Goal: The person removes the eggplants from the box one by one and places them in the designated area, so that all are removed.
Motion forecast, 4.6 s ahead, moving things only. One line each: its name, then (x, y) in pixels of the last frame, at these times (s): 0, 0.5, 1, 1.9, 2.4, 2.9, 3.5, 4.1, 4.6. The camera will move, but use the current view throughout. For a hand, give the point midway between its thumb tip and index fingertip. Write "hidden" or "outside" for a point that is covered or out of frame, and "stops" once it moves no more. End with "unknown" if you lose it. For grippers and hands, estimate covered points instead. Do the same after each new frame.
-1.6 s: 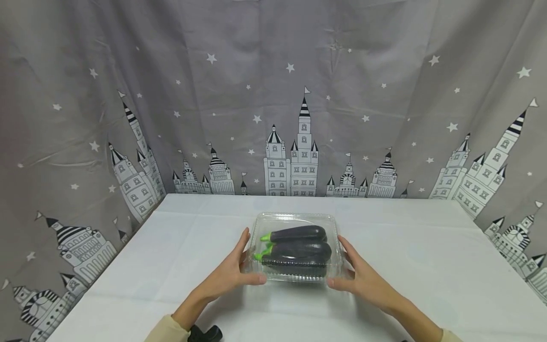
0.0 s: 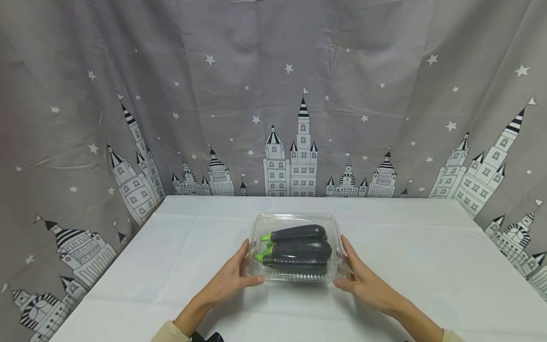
left hand: (247, 254) (246, 250) (244, 251) (246, 254) (246, 254) (248, 253) (252, 243) (254, 246) (253, 248)
right hand: (326, 254) (327, 254) (325, 254) (331, 253) (327, 257) (326, 257) (325, 244) (312, 221) (292, 220)

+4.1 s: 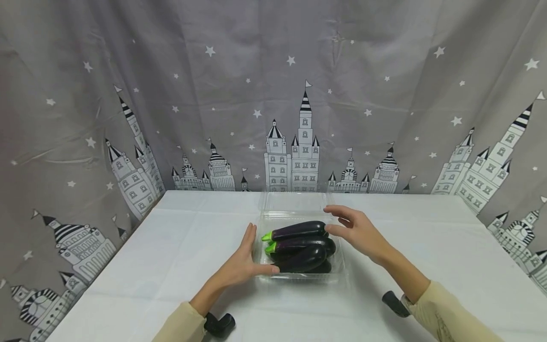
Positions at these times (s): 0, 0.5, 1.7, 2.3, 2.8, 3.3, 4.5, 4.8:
right hand: (314, 217) (294, 217) (281, 222) (280, 225) (280, 226) (282, 225) (284, 223) (286, 219)

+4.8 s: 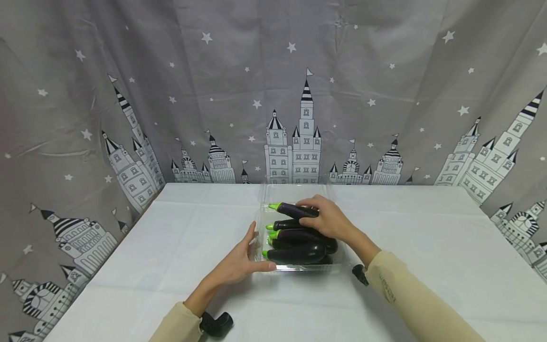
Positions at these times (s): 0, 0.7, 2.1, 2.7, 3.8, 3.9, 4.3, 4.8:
dark purple eggplant with green stem: (300, 213) (308, 212) (328, 212) (337, 213) (363, 228) (365, 231) (362, 237) (361, 247)
right hand: (287, 213) (296, 213) (312, 210) (322, 210) (346, 223) (347, 225) (347, 233) (345, 241)

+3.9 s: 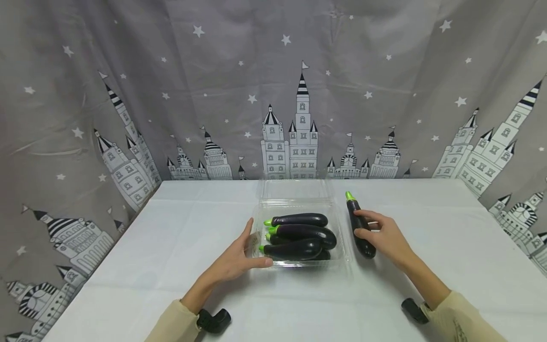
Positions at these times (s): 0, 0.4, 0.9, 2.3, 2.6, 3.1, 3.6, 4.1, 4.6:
dark purple eggplant with green stem: (360, 227) (358, 232) (356, 243) (346, 245) stops
right hand: (344, 221) (344, 228) (342, 236) (342, 233) (342, 232) (341, 228) (334, 226) (315, 224) (296, 222)

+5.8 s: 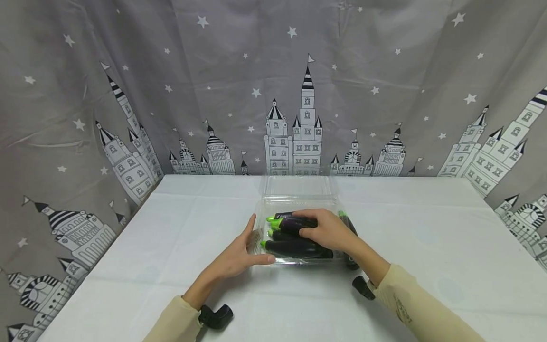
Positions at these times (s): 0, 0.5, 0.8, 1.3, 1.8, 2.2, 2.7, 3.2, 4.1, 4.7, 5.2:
dark purple eggplant with green stem: (303, 225) (302, 227) (302, 228) (303, 227) (304, 221) (310, 215) (325, 220) (335, 223) (356, 226) (372, 232) (374, 239)
right hand: (285, 223) (288, 225) (288, 224) (288, 223) (289, 220) (292, 217) (302, 217) (313, 216) (337, 214) (352, 218) (354, 225)

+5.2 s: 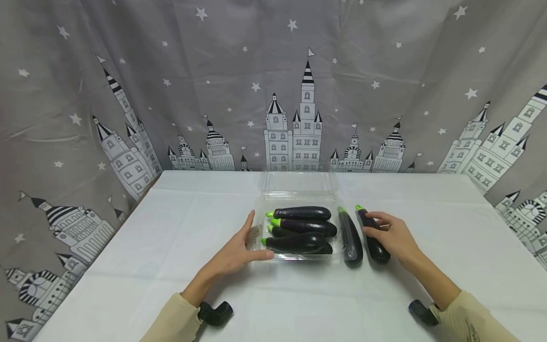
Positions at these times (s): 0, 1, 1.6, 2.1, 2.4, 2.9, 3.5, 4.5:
right hand: (353, 221) (359, 228) (354, 228) (354, 229) (354, 227) (357, 224) (335, 224) (290, 236)

